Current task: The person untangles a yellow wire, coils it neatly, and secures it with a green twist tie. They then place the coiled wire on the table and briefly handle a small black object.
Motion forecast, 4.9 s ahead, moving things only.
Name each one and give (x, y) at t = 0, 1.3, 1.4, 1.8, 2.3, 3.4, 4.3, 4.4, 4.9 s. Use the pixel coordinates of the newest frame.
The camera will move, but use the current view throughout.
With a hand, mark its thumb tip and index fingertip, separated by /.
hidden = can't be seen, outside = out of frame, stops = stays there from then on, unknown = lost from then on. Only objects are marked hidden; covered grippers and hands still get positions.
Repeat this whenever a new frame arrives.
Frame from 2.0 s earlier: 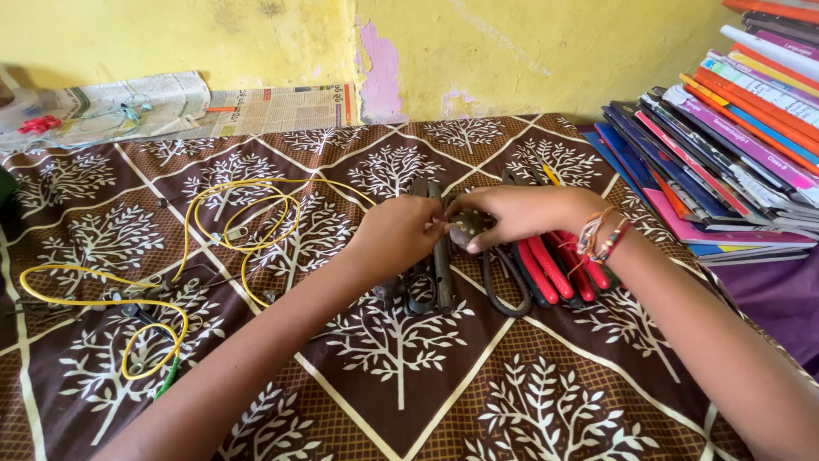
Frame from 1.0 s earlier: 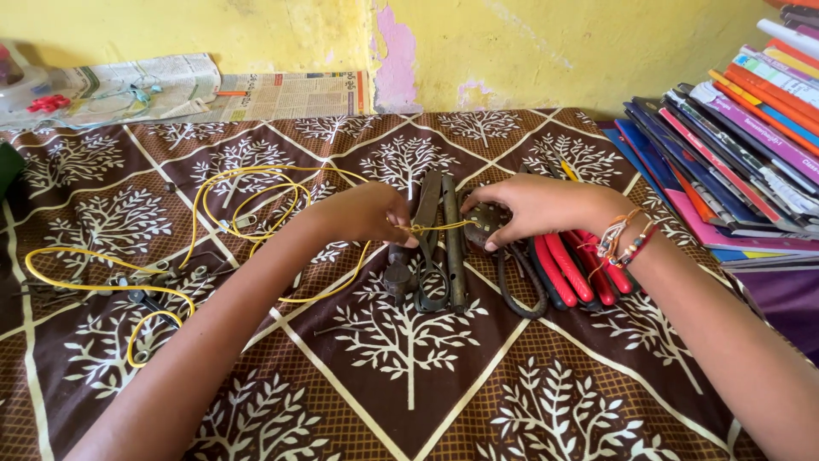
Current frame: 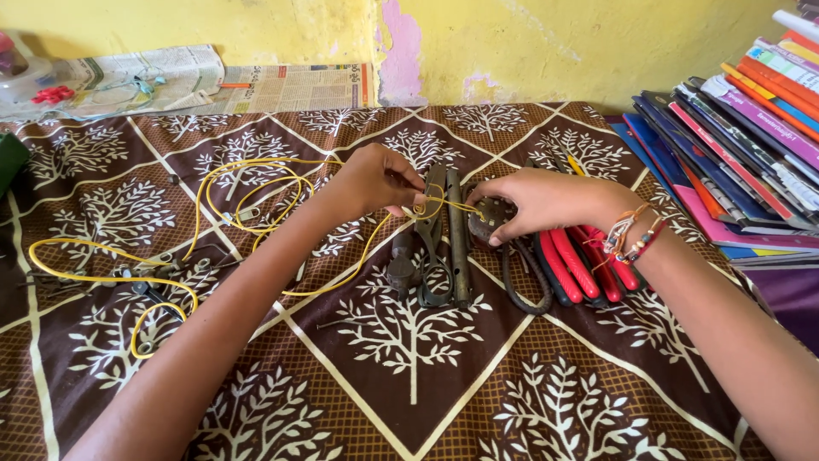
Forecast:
long yellow wire with green connector: (237, 220) (237, 220) (237, 220) (237, 220) (237, 220) (237, 220) (224, 254) (226, 255) (198, 230)
short knotted yellow wire: (433, 201) (411, 215) (409, 218) (413, 214) (408, 222) (368, 247) stops
left hand: (418, 201)/(419, 191) (419, 201)/(422, 185) (417, 201)/(417, 191) (416, 189)/(409, 201) (423, 194)/(410, 219) (394, 191)/(375, 200) (322, 295)/(320, 285) (322, 290)/(316, 282) (272, 232)/(258, 247)
right hand: (494, 246)/(472, 201) (444, 205)/(432, 194) (432, 216)/(426, 201) (434, 215)/(433, 204) (430, 216)/(433, 210) (418, 208)/(420, 191) (353, 355)/(359, 332) (348, 355)/(360, 332) (370, 349)/(358, 331)

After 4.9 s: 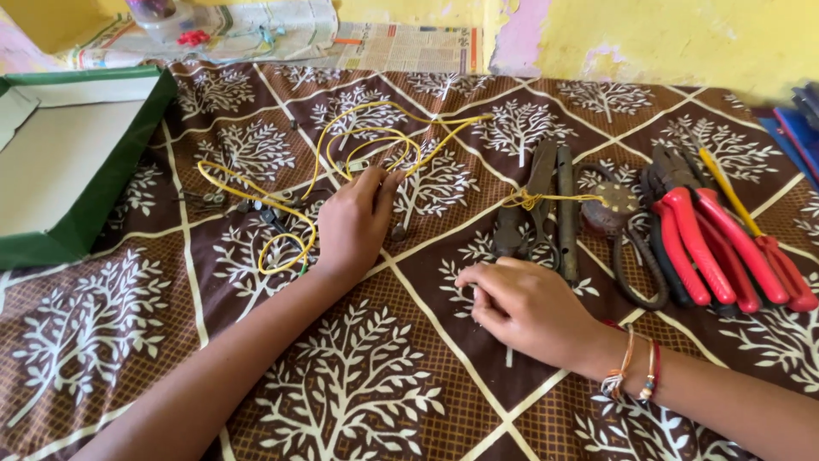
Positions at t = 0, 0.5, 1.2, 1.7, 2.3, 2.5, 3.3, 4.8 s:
long yellow wire with green connector: (348, 166) (349, 172) (357, 152) (385, 202) (375, 203) (382, 201) (377, 174) (432, 253)
left hand: (399, 180)/(383, 192) (401, 181)/(384, 197) (403, 169)/(390, 174) (464, 247)/(432, 245) (447, 241)/(424, 249) (443, 240)/(428, 240) (375, 196)/(369, 195) (430, 170)/(450, 203)
right hand: (474, 302)/(467, 284) (497, 278)/(454, 256) (476, 290)/(457, 238) (497, 257)/(505, 198) (471, 281)/(460, 238) (475, 273)/(461, 227) (509, 248)/(527, 179) (518, 251)/(504, 244)

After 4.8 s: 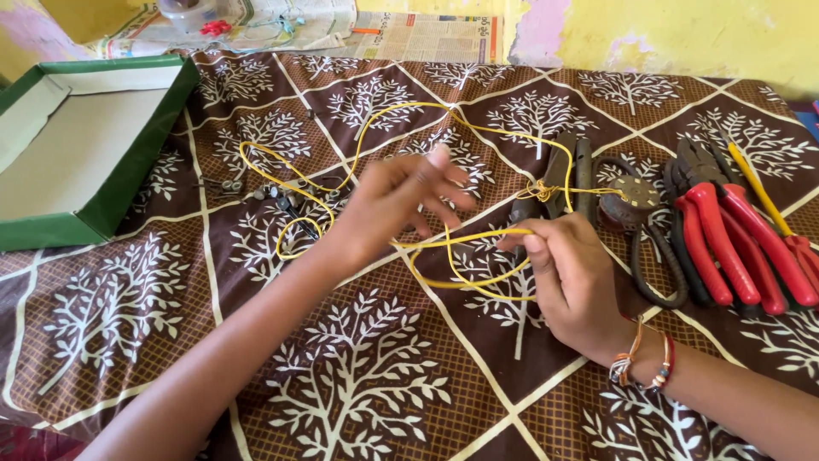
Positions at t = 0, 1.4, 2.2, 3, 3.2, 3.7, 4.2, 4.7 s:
long yellow wire with green connector: (442, 239) (470, 246) (452, 232) (473, 246) (474, 242) (478, 233) (481, 243) (481, 242)
left hand: (441, 156)/(462, 191) (480, 257)/(468, 262) (448, 210)/(430, 239) (474, 229)/(461, 259) (476, 222)/(461, 252) (468, 211)/(466, 249) (471, 218)/(469, 252) (470, 227)/(466, 253)
right hand: (528, 240)/(514, 233) (525, 246)/(526, 232) (527, 227)/(529, 219) (497, 255)/(496, 227) (487, 261)/(491, 230) (503, 245)/(500, 207) (497, 250)/(497, 225) (501, 250)/(507, 235)

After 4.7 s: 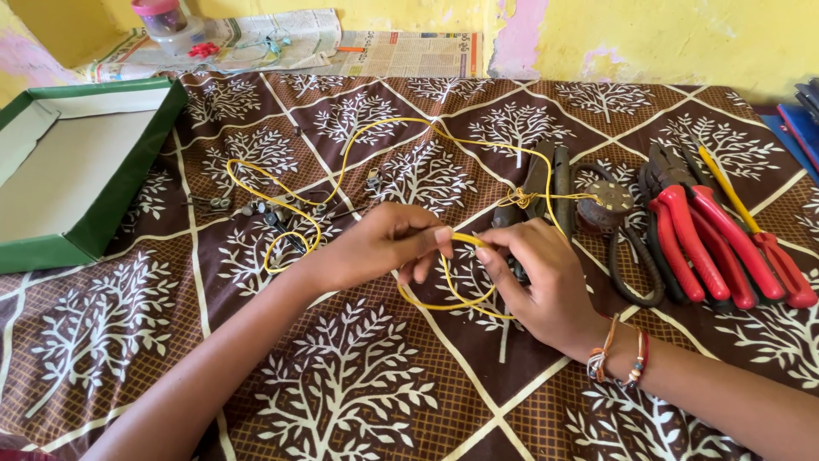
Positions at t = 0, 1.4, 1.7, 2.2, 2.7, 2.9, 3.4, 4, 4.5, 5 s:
long yellow wire with green connector: (461, 250) (469, 256) (447, 217) (455, 252) (449, 244) (470, 270) (459, 262) (450, 257) (452, 240) (466, 271)
left hand: (449, 236)/(447, 261) (464, 228)/(455, 275) (407, 158)/(403, 238) (457, 205)/(428, 260) (433, 184)/(403, 250) (462, 221)/(424, 284) (442, 190)/(415, 259) (440, 198)/(401, 258) (415, 170)/(414, 258) (459, 214)/(419, 279)
right hand: (479, 257)/(486, 242) (486, 248)/(471, 260) (520, 194)/(491, 211) (500, 245)/(490, 239) (479, 247)/(457, 203) (480, 266)/(485, 262) (503, 238)/(506, 274) (504, 224)/(469, 211) (528, 194)/(506, 217) (501, 239)/(475, 246)

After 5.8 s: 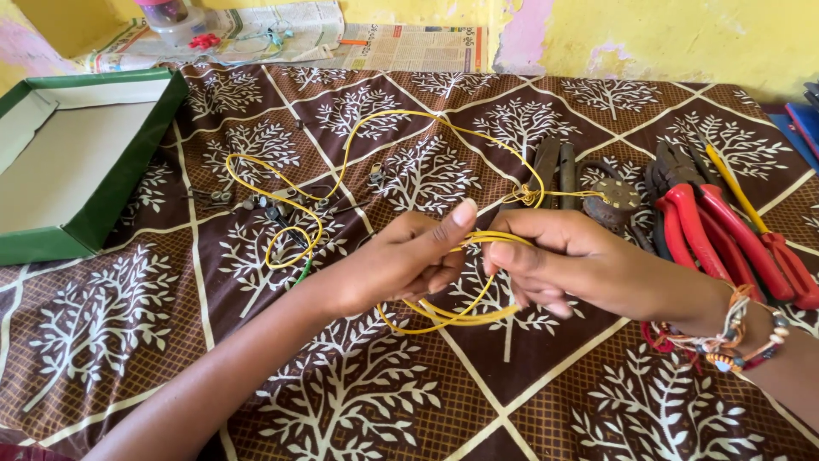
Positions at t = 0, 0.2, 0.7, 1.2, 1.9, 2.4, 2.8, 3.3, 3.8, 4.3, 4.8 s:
long yellow wire with green connector: (467, 275) (470, 273) (482, 283) (466, 258) (477, 262) (478, 248) (468, 275) (493, 248) (469, 250) (488, 256) (486, 253)
left hand: (461, 207)/(424, 282) (461, 209)/(424, 282) (476, 227)/(439, 291) (440, 188)/(437, 272) (484, 233)/(441, 286) (470, 211)/(440, 274) (466, 219)/(439, 292) (478, 231)/(444, 292) (462, 207)/(433, 272) (487, 253)/(464, 313) (469, 220)/(433, 283)
right hand: (506, 252)/(505, 281) (519, 232)/(543, 264) (490, 263)/(476, 260) (508, 219)/(499, 240) (511, 262)/(501, 254) (487, 245)/(485, 257) (510, 259)/(487, 241) (508, 248)/(483, 196) (518, 220)/(499, 233) (534, 264)/(504, 243) (513, 250)/(483, 187)

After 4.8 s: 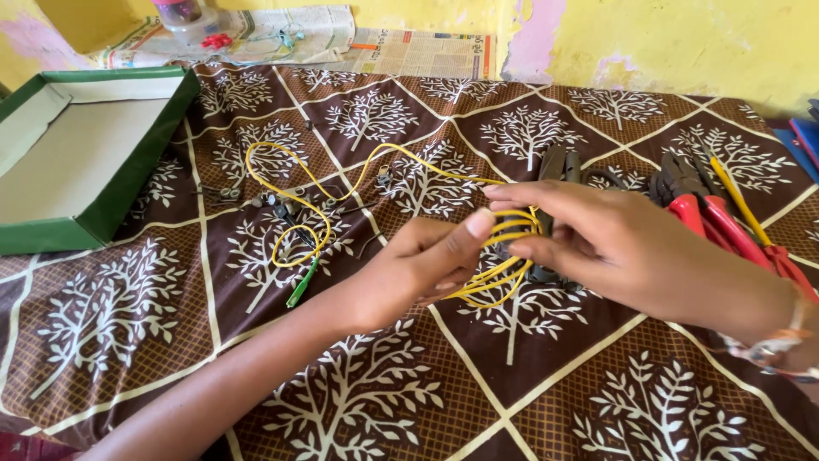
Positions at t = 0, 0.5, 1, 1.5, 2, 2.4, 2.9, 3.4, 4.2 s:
long yellow wire with green connector: (493, 256) (477, 234) (478, 268) (471, 254) (486, 264) (476, 256) (473, 241) (489, 259) (489, 278)
left hand: (477, 223)/(440, 284) (466, 207)/(443, 267) (491, 239)/(471, 289) (463, 201)/(435, 260) (485, 218)/(478, 272) (473, 213)/(452, 265) (444, 182)/(465, 274) (484, 228)/(461, 282) (498, 250)/(476, 309)
right hand: (520, 253)/(490, 191) (534, 207)/(512, 229) (516, 265)/(504, 264) (512, 242)/(491, 178) (519, 239)/(504, 214) (499, 238)/(484, 198) (528, 212)/(508, 204) (510, 254)/(488, 193) (505, 289)/(481, 230)

